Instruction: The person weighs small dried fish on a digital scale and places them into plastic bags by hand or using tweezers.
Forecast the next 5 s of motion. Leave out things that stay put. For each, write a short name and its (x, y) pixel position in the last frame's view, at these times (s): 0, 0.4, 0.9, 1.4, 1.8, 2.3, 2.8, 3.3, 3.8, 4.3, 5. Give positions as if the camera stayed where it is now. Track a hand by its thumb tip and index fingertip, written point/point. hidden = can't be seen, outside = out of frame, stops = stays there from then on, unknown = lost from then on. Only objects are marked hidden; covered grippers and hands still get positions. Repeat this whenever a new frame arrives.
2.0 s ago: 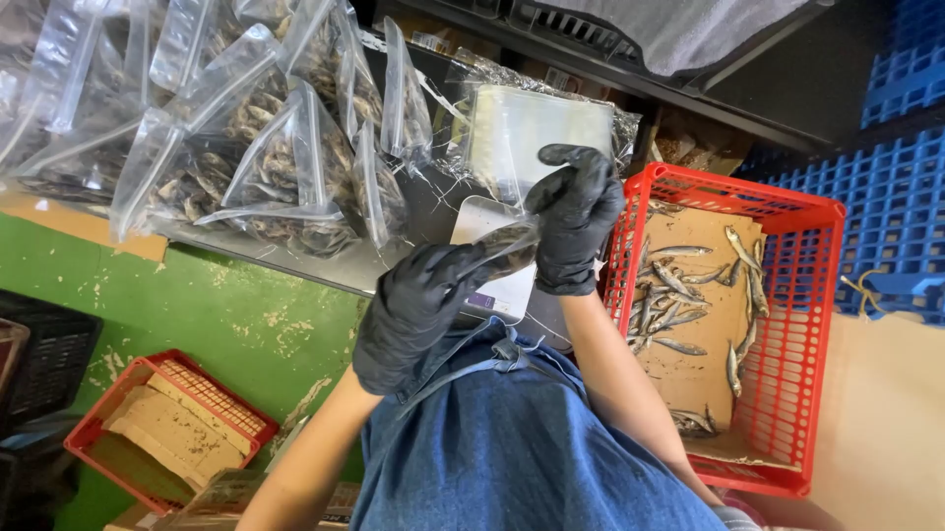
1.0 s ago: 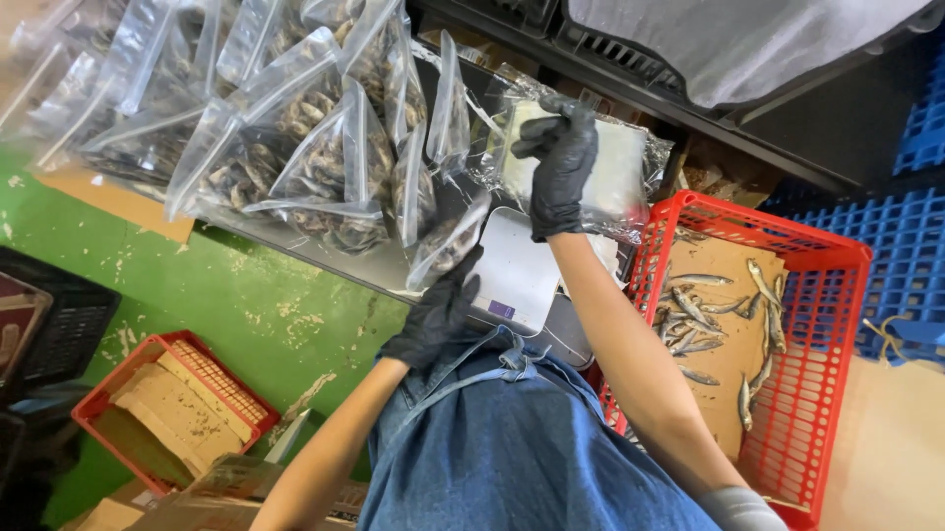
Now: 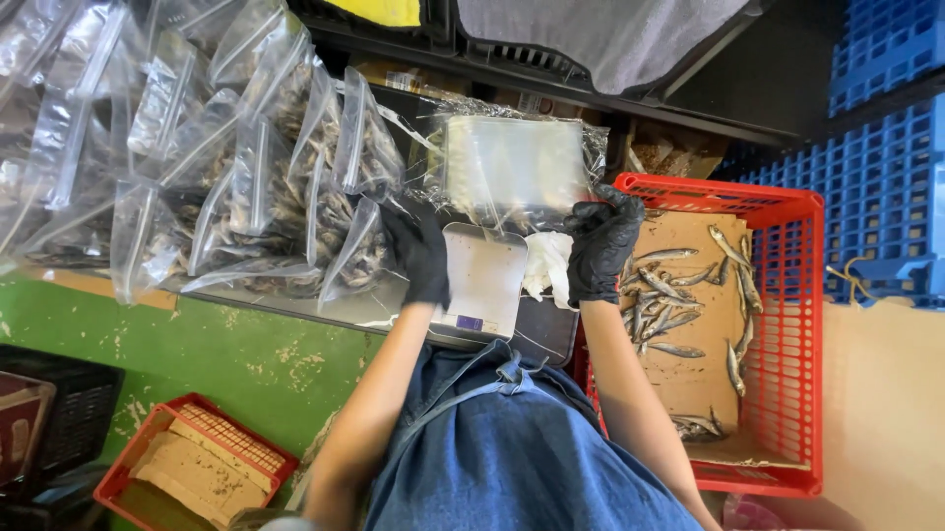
clear zip bag of dried fish: (356, 254) (356, 254) (356, 254) (376, 215) (393, 181) (382, 123) stops
clear zip bag of dried fish: (368, 140) (381, 91) (342, 74) stops
crumpled white tissue: (548, 265) (548, 265) (548, 265) (548, 265) (548, 265) (548, 265) (548, 265) (548, 265) (543, 247) (579, 251) (588, 247)
clear zip bag: hidden hidden hidden hidden hidden hidden (514, 154) (526, 140) (495, 152) (485, 157) (451, 164)
left hand: (432, 209)/(389, 201) (396, 118)/(370, 134) (349, 98)/(364, 82) (423, 228)/(405, 173) (321, 148)/(286, 69) (594, 183)/(605, 147) (531, 228)/(550, 174) (527, 164)/(532, 138) (499, 175)/(503, 146) (500, 182)/(501, 150) (447, 182)/(418, 149)
right hand: (641, 205)/(603, 187) (681, 235)/(648, 215) (694, 247)/(661, 227) (698, 240)/(665, 223) (717, 261)/(685, 241) (748, 336)/(727, 314) (744, 372)/(735, 353) (730, 333)/(721, 314) (561, 258)/(566, 261) (584, 249)/(590, 231) (593, 231)/(592, 225)

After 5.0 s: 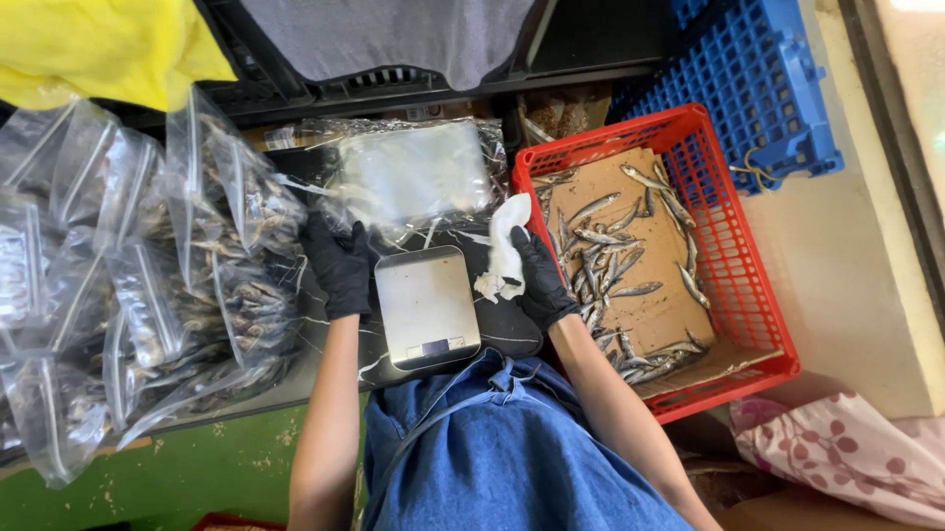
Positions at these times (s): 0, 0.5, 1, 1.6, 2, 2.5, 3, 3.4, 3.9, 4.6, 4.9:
crumpled white tissue: (508, 239) (510, 248) (515, 225) (512, 226) (516, 225) (513, 247) (511, 240) (512, 249) (509, 255) (490, 269) (497, 266)
clear zip bag: (357, 204) (347, 213) (356, 218) (358, 212) (374, 213) (373, 214) (386, 220) (382, 226) stops
left hand: (360, 223)/(317, 203) (298, 230)/(330, 207) (291, 231)/(357, 190) (363, 221)/(306, 223) (350, 232)/(338, 230) (371, 222)/(356, 227) (388, 229)/(371, 236) (378, 234)/(360, 243) (372, 237)/(354, 245) stops
right hand: (505, 224)/(504, 217) (519, 207)/(508, 217) (519, 225)/(509, 233) (502, 225)/(504, 222) (516, 220)/(515, 220) (509, 239)/(504, 239) (507, 236)/(499, 234) (511, 231)/(495, 232) (502, 234)/(499, 227) (492, 227)/(499, 244) (501, 232)/(501, 229)

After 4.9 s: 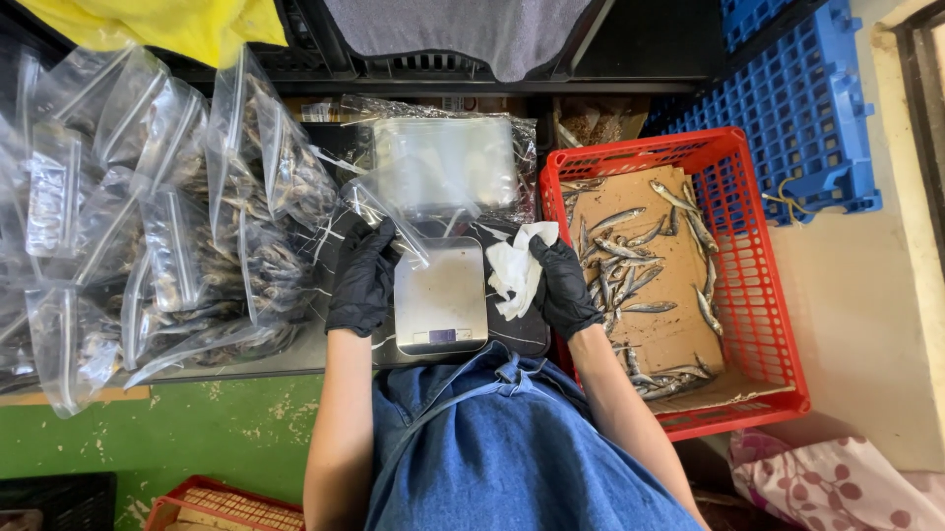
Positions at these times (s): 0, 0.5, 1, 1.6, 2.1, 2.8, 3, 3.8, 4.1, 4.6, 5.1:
crumpled white tissue: (517, 265) (520, 263) (524, 272) (512, 268) (439, 290) (425, 275) (459, 278) (537, 251) (529, 263) (534, 248) (522, 249)
clear zip bag: (402, 212) (403, 212) (402, 216) (404, 218) (402, 214) (373, 209) (373, 209) (395, 212) (394, 213) (401, 212) (414, 205)
left hand: (393, 221)/(375, 229) (393, 221)/(375, 230) (390, 225)/(373, 230) (389, 230)/(375, 238) (385, 226)/(372, 233) (351, 216)/(342, 223) (346, 218)/(338, 225) (372, 213)/(368, 219) (375, 216)/(372, 222) (380, 215)/(372, 219) (387, 213)/(378, 216)
right hand: (526, 232)/(525, 229) (536, 220)/(530, 227) (530, 218)/(527, 231) (534, 234)/(514, 230) (445, 312)/(450, 243) (450, 302)/(438, 284) (467, 262)/(470, 268) (553, 235)/(542, 226) (541, 237)/(547, 236) (544, 237)/(535, 232) (610, 245)/(555, 236)

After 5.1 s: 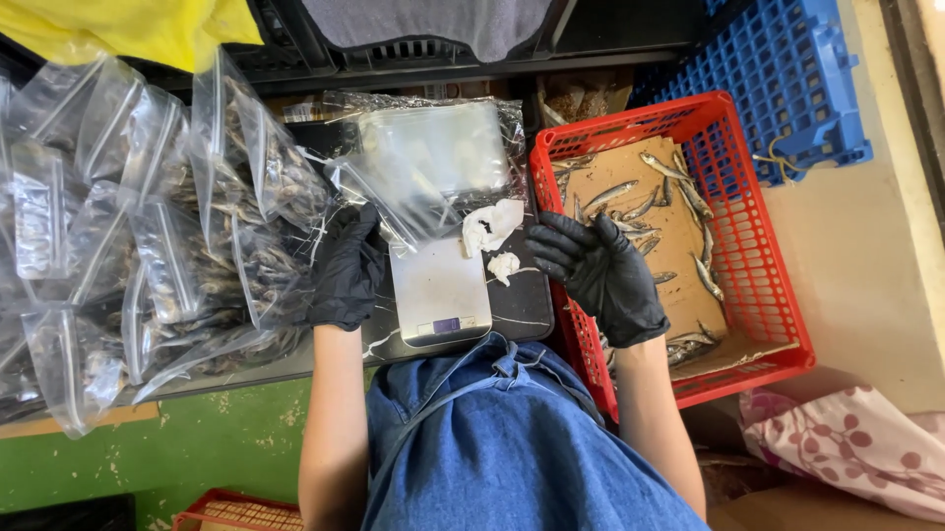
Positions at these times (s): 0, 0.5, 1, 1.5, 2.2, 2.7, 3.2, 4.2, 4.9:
clear zip bag: (402, 198) (409, 190) (468, 198) (515, 206) (533, 175) (570, 165) (610, 234) (614, 272) (510, 244)
left hand: (375, 208)/(366, 213) (388, 204)/(377, 202) (485, 223)/(466, 209) (507, 224)/(501, 226) (548, 234)/(541, 209) (589, 284)/(603, 268) (566, 213)/(548, 206) (544, 232)/(547, 223) (551, 301)/(573, 232)
right hand: (600, 219)/(545, 216) (578, 205)/(578, 209) (490, 245)/(495, 206) (529, 213)/(531, 198) (569, 196)/(558, 182) (536, 198)/(521, 186) (563, 235)/(547, 224) (624, 261)/(588, 236) (563, 246)/(563, 241)

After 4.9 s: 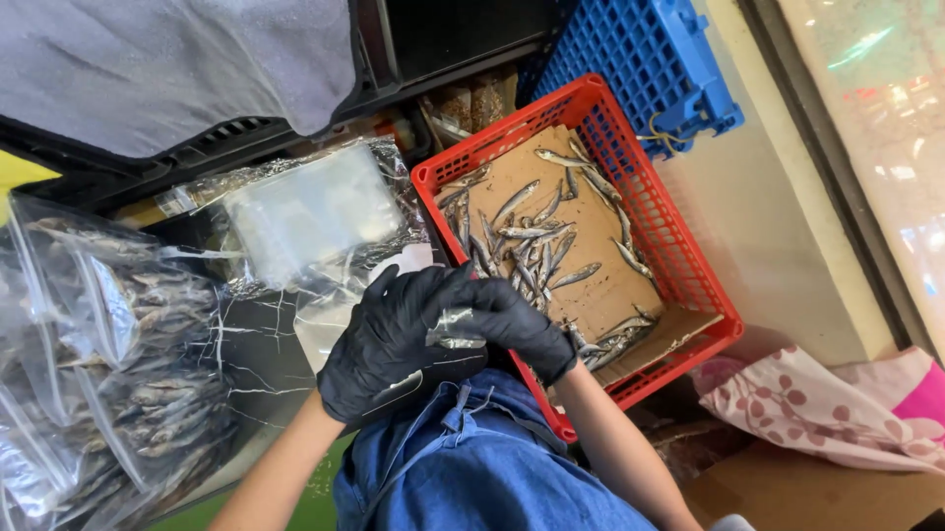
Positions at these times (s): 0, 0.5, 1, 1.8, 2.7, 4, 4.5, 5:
clear zip bag: (387, 317) (365, 295) (423, 279) (431, 286) (479, 262) (548, 290) (499, 240) (489, 237)
handful of small dried fish: (524, 233) (524, 233) (513, 206) (517, 231) (564, 263) (565, 289) (469, 299) (476, 279)
left hand: (454, 355)/(454, 282) (428, 307)/(380, 225) (459, 303)/(421, 222) (478, 308)/(444, 221) (489, 294)/(497, 205) (567, 333)/(560, 217) (535, 292)/(486, 181) (526, 292)/(478, 152)
right hand: (438, 309)/(439, 302) (447, 224)/(466, 216) (518, 227)/(521, 201) (533, 261)/(514, 222) (580, 292)/(560, 257) (584, 260)/(563, 231) (622, 171)/(612, 181) (565, 299)/(569, 283)

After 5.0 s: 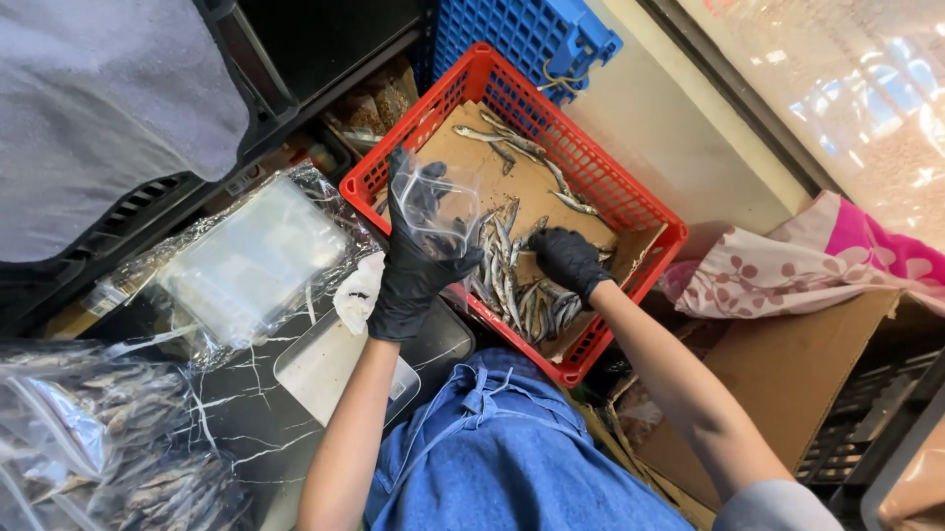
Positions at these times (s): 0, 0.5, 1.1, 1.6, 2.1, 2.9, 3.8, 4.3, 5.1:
clear zip bag: (439, 214) (439, 218) (457, 232) (496, 255) (510, 278) (519, 286) (573, 201) (522, 180) (423, 197)
handful of small dried fish: (434, 229) (435, 232) hidden hidden hidden hidden (556, 218) (486, 203) (392, 192)
handful of small dried fish: (523, 240) (518, 246) (543, 212) (527, 212) (510, 256) (506, 308) (551, 234) (505, 206) (413, 202)
left hand: (490, 254)/(400, 138) (495, 258)/(419, 142) (491, 266)/(452, 146) (525, 299)/(496, 177) (523, 310)/(512, 214) (537, 337)/(545, 216) (482, 308)/(456, 143) (360, 204)/(402, 171) (423, 190)/(427, 183)
right hand: (531, 259)/(529, 244) (527, 242)/(513, 237) (546, 219)/(528, 203) (544, 146)/(552, 151) (532, 236)/(514, 205) (564, 292)/(567, 282) (612, 241)/(644, 210) (588, 153)/(576, 142) (503, 263)/(518, 257)

